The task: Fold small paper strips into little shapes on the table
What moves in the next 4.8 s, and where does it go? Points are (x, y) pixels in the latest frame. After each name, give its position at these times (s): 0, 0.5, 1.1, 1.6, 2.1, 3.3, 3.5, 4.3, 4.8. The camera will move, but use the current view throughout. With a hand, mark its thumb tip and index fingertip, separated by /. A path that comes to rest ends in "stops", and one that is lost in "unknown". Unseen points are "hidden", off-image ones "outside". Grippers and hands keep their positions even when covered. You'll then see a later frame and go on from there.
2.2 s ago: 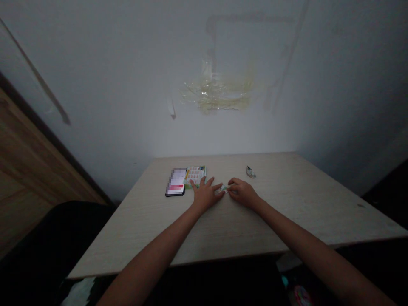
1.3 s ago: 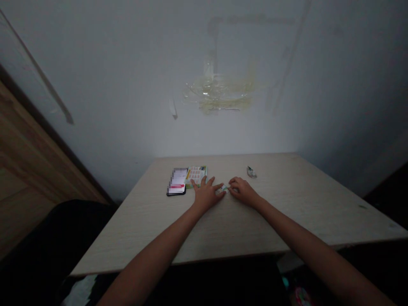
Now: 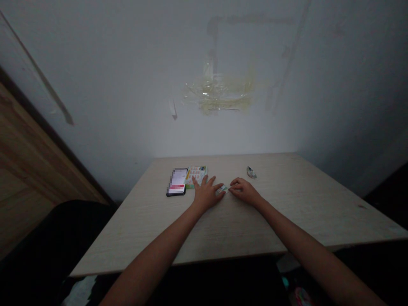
left hand: (225, 192)/(224, 185) (225, 192)/(224, 185) (222, 189)/(223, 183) (219, 190)/(220, 185) (217, 187)/(218, 187) (216, 191)/(218, 188) (216, 191)/(218, 187) (218, 191)/(219, 189) (220, 190)/(219, 187)

